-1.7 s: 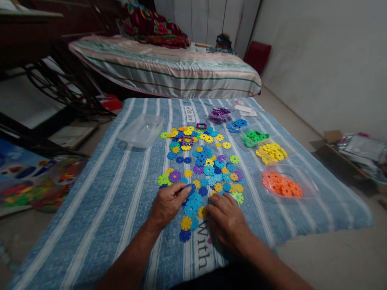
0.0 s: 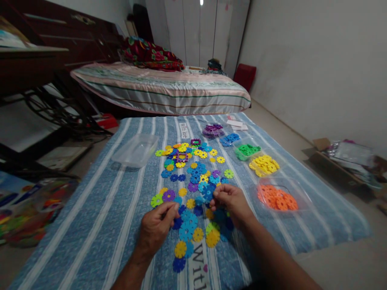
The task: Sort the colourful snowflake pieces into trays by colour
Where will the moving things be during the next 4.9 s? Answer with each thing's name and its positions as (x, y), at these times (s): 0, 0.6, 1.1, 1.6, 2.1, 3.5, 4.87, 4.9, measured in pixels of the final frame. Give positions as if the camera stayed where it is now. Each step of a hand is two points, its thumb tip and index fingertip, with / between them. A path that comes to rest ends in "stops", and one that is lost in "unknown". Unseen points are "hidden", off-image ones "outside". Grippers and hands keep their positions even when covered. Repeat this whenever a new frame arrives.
handful of blue snowflake pieces: (209, 195) (217, 173) (214, 180) (195, 181) (201, 179) (195, 184) (200, 168) (200, 168)
left hand: (178, 206)/(179, 213) (162, 200)/(164, 202) (153, 198)/(155, 199) (155, 199)/(159, 200) stops
right hand: (212, 191)/(216, 194) (218, 161)/(220, 163) (215, 171)/(214, 172) (195, 186)/(193, 181) (203, 174)/(202, 179) (193, 187)/(196, 183) (197, 171)/(200, 166) (197, 171)/(200, 166)

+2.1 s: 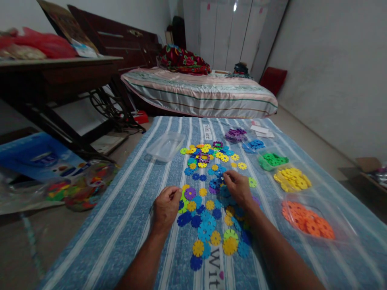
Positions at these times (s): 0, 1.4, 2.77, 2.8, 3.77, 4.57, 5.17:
handful of blue snowflake pieces: (222, 180) (215, 183) (221, 169) (221, 169) hidden (222, 175) (227, 173)
right hand: (225, 176)/(223, 180) (213, 186)/(216, 184) (217, 172)/(220, 167) (217, 172)/(220, 167) unknown

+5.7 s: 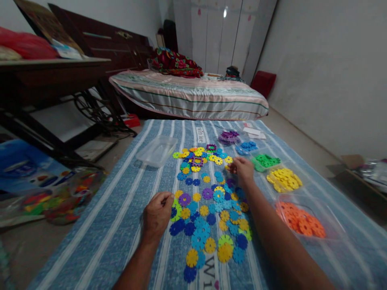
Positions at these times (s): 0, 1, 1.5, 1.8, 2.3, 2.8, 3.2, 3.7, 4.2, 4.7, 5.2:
handful of blue snowflake pieces: (230, 170) (238, 177) stops
purple snowflake piece: (184, 200) (184, 200) (184, 200) (184, 200) (184, 200) (184, 200) (184, 200) (184, 200) (184, 200) (184, 200) (196, 201)
left hand: (172, 196)/(173, 198) (179, 200)/(180, 203) (181, 202)/(182, 205) (183, 204)/(184, 206) (190, 207)/(190, 209) (189, 206)/(189, 209) (189, 208)/(189, 207) (184, 205)/(185, 202) (188, 207)/(190, 204) (186, 206)/(188, 203) (190, 209)/(193, 206)
right hand: (232, 157)/(233, 160) (239, 168)/(238, 169) stops

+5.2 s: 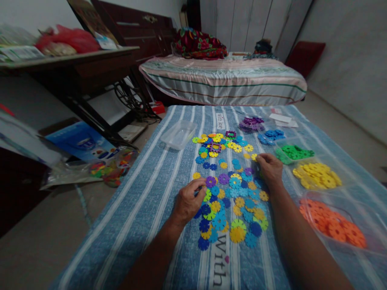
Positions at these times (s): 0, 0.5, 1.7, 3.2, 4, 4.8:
purple snowflake piece: (210, 182) (215, 182) (221, 181) stops
left hand: (205, 188)/(207, 186) (215, 198)/(218, 198) (208, 180)/(209, 171) (215, 143)/(207, 137) (236, 167)/(234, 154) (234, 142)/(230, 133)

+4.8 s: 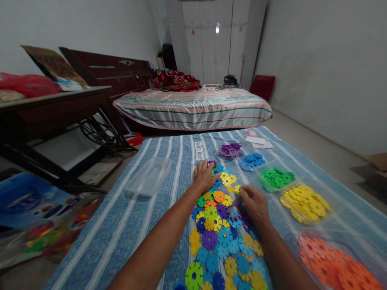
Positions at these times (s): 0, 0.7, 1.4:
pile of mixed snowflake pieces: (220, 227) (220, 232) (222, 240)
left hand: (219, 175)/(213, 165) (233, 186)/(226, 176) (233, 235)/(232, 216)

